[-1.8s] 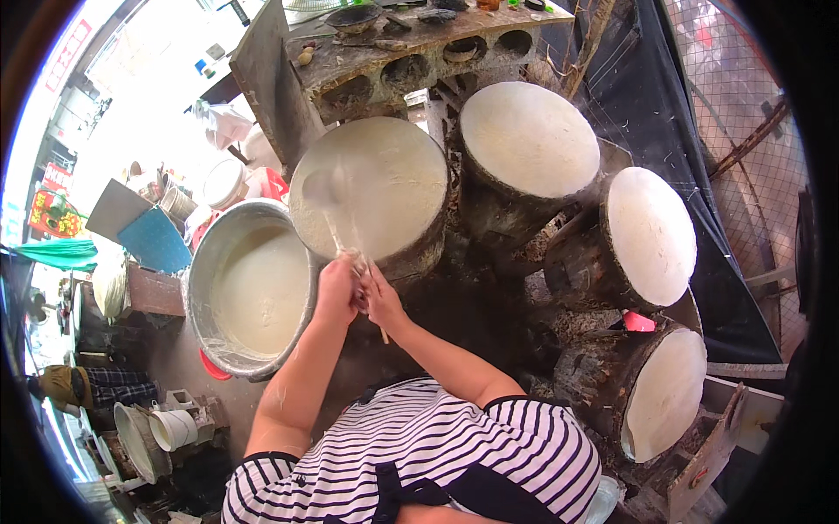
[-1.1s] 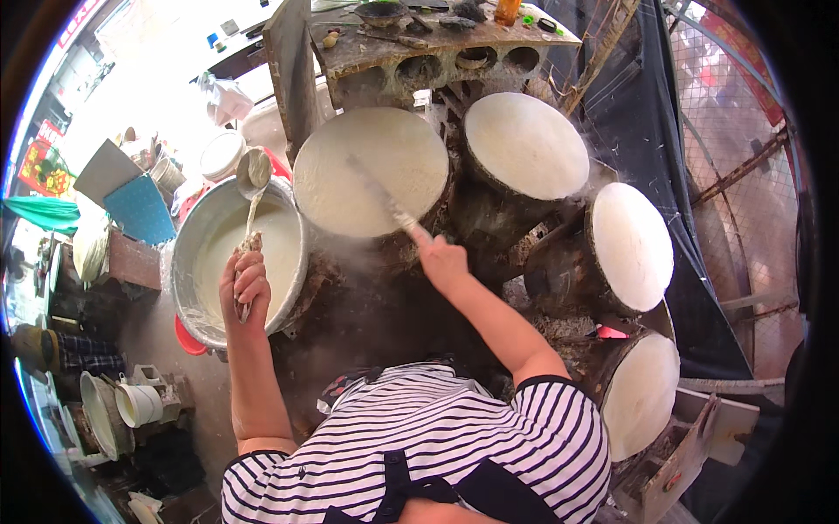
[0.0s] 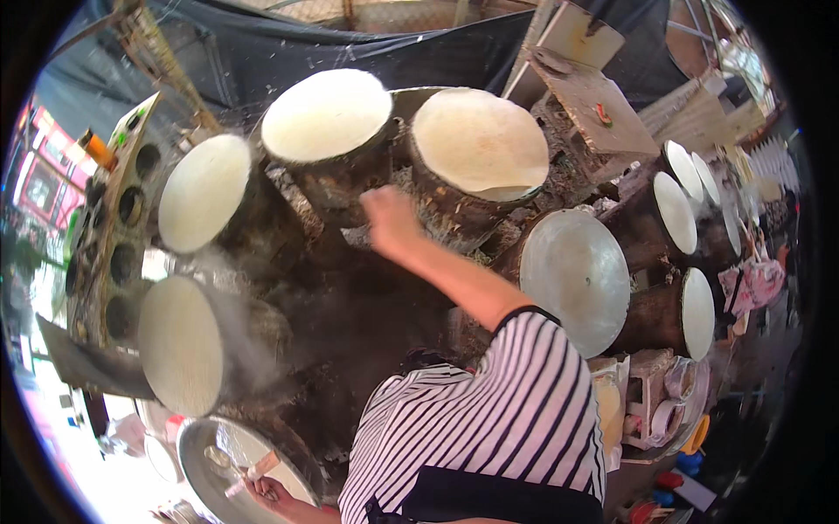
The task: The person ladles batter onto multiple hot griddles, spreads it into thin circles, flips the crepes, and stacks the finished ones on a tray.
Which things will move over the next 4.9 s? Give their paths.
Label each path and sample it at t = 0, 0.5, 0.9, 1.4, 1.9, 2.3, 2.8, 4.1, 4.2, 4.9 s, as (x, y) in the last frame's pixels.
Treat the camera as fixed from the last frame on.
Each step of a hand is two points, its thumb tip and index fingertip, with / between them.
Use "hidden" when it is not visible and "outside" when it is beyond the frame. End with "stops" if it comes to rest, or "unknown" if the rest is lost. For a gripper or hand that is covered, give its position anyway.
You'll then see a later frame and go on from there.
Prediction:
metal ladle: (233, 468) (227, 438) (233, 447) (245, 459) (273, 491) (281, 496) (276, 479) (217, 514) (218, 480) (621, 318)
long wooden batter spreader: (252, 474) (239, 442) (240, 446) (251, 451) (294, 495) (310, 496) (263, 461) (190, 417) (208, 344) (582, 382)
thin round crepe: (480, 141) (504, 113) (633, 267) (573, 430) (582, 438) stops
left hand: (246, 477)/(243, 465) (246, 439)/(244, 427) (252, 454)/(253, 443) (270, 453)/(272, 441) (281, 502)/(277, 490) (301, 497)/(306, 493) (294, 474)/(301, 474) outside (243, 510)/(251, 516) (583, 334)/(576, 335)
right hand: (380, 226)/(375, 210) (534, 136)/(534, 144) (694, 315)/(691, 303) (561, 471)/(559, 469) (568, 448)/(564, 457) (323, 486)/(326, 484) (264, 443)/(268, 440) (232, 402)/(221, 403) (283, 382)/(279, 377) (547, 403)/(544, 403)

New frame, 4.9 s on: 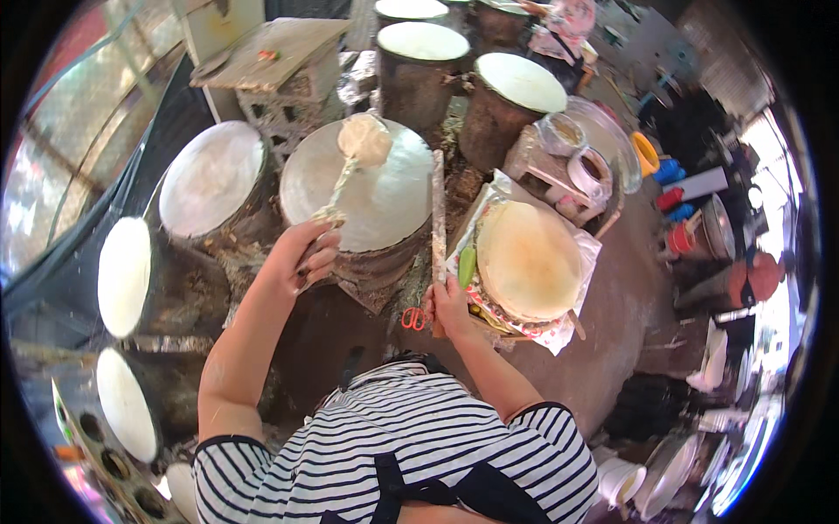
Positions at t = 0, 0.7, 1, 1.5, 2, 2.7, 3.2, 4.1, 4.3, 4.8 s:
metal ladle: (345, 177) (384, 164) (363, 156) (342, 142) (319, 134) (284, 146) (275, 155) (249, 175) (240, 177) (229, 185)
long wooden batter spreader: (439, 236) (419, 223) (418, 210) (393, 186) (406, 177) (398, 164) (388, 161) (364, 159) (349, 185) (355, 179)
left hand: (326, 226)/(323, 234) (360, 203)/(356, 190) (348, 195)/(343, 180) (330, 188)/(327, 179) (314, 186)/(313, 180) (294, 208)/(294, 205) (287, 217)/(288, 212) (274, 229)/(274, 228) (266, 228)/(266, 227) (258, 235)/(259, 235)
right hand: (433, 283)/(431, 285) (405, 266)/(410, 256) (402, 257)/(407, 248) (396, 237)/(397, 232) (396, 222)/(398, 219) (396, 205)/(397, 202) (398, 195)/(398, 192) (391, 190)/(390, 187) (390, 207)/(384, 203) (402, 193)/(399, 196)

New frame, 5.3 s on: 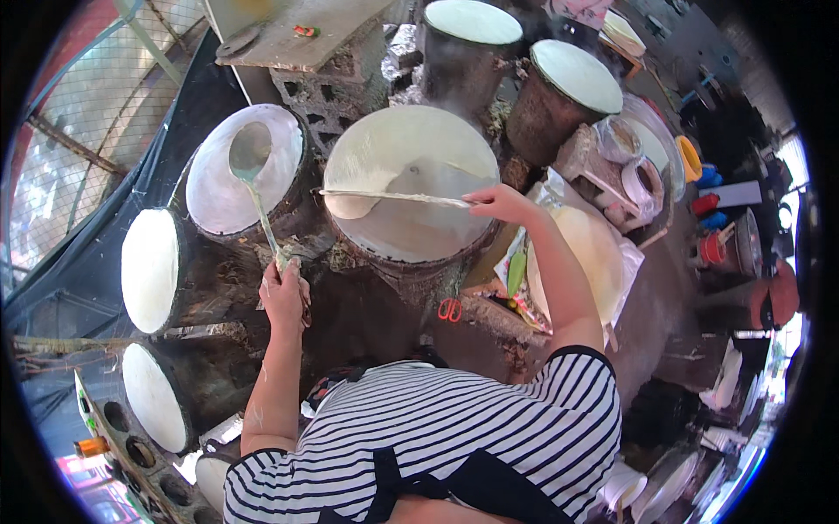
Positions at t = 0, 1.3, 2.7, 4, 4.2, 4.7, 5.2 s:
metal ladle: (260, 206) (265, 218) (338, 220) (357, 201) (362, 198) (368, 201) (359, 182)
long wooden batter spreader: (406, 198) (338, 246) (438, 245) (489, 191) (491, 212) (457, 212) (460, 200)
left hand: (293, 261)/(297, 262) (273, 279)/(276, 281) (350, 281)/(350, 292) (364, 269)/(364, 278) (367, 263)/(366, 274) (367, 264)/(367, 275) (360, 239)/(361, 239)
right hand: (475, 212)/(468, 202) (338, 270)/(332, 278) (443, 290)/(442, 276) (482, 244)/(490, 228) (479, 254)/(489, 237) (465, 254)/(472, 235) (454, 252)/(462, 231)

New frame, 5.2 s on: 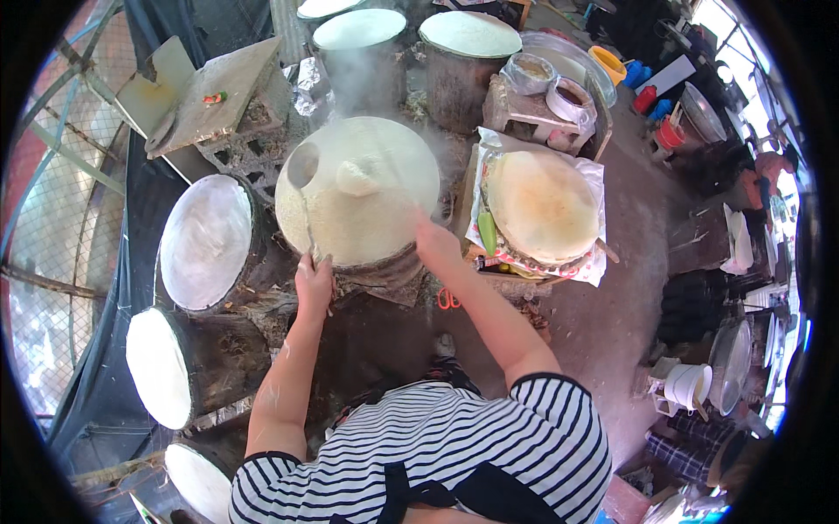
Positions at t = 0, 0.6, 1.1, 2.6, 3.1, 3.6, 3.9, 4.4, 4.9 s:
metal ladle: (307, 207) (305, 230) (269, 204) (266, 496) outside outside outside outside outside
long wooden batter spreader: (404, 186) (329, 231) (399, 194) (291, 479) (353, 499) outside outside outside (465, 515)
thin round crepe: (159, 368) (159, 368) (159, 368) (159, 368) (167, 370) (150, 375) (146, 366) (289, 257) (561, 129)
left hand: (328, 257)/(329, 256) (295, 252)/(294, 259) (245, 268)/(264, 272) (297, 490)/(294, 484) (361, 499)/(364, 515) outside outside outside (487, 523)/outside
right hand: (418, 235)/(417, 213) (355, 280)/(356, 262) (428, 242)/(421, 224) (156, 395)/(151, 400) (156, 407)/(158, 409) (120, 374)/(121, 375) (112, 337)/(111, 337) (281, 168)/(270, 156) (581, 149)/(578, 151)

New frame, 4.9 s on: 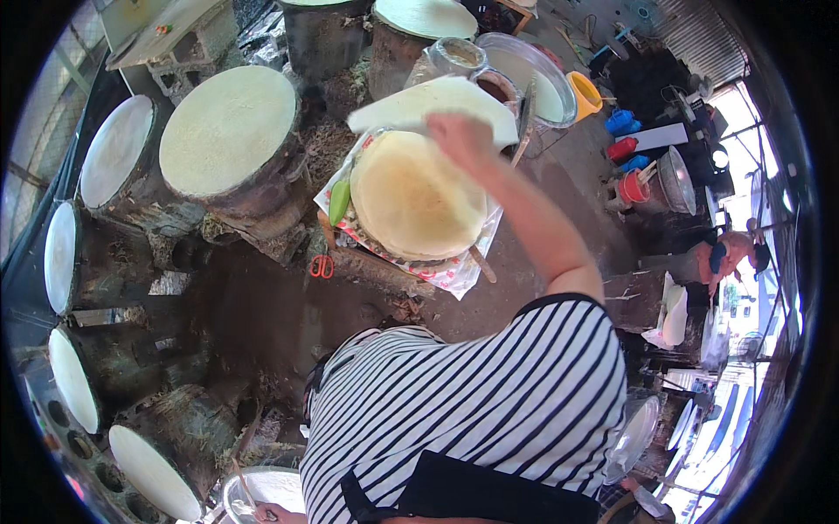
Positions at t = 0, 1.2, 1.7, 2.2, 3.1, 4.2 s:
metal ladle: (246, 508) (303, 502) (312, 489) (287, 493) outside (92, 137)
long wooden batter spreader: (243, 478) (310, 488) (269, 488) (252, 487) outside (152, 164)
thin round crepe: (433, 107) hidden hidden hidden hidden (268, 159)
left hand: (262, 496)/(262, 500) (310, 490)/(308, 484) (306, 472)/(306, 465) (289, 483)/(288, 483) (296, 523)/(291, 518) (92, 163)/(96, 168)
right hand: (431, 125)/(430, 129) (293, 471)/(299, 465) (243, 475)/(244, 472) (231, 472)/(232, 468) (177, 485)/(175, 493) (156, 198)/(156, 202)

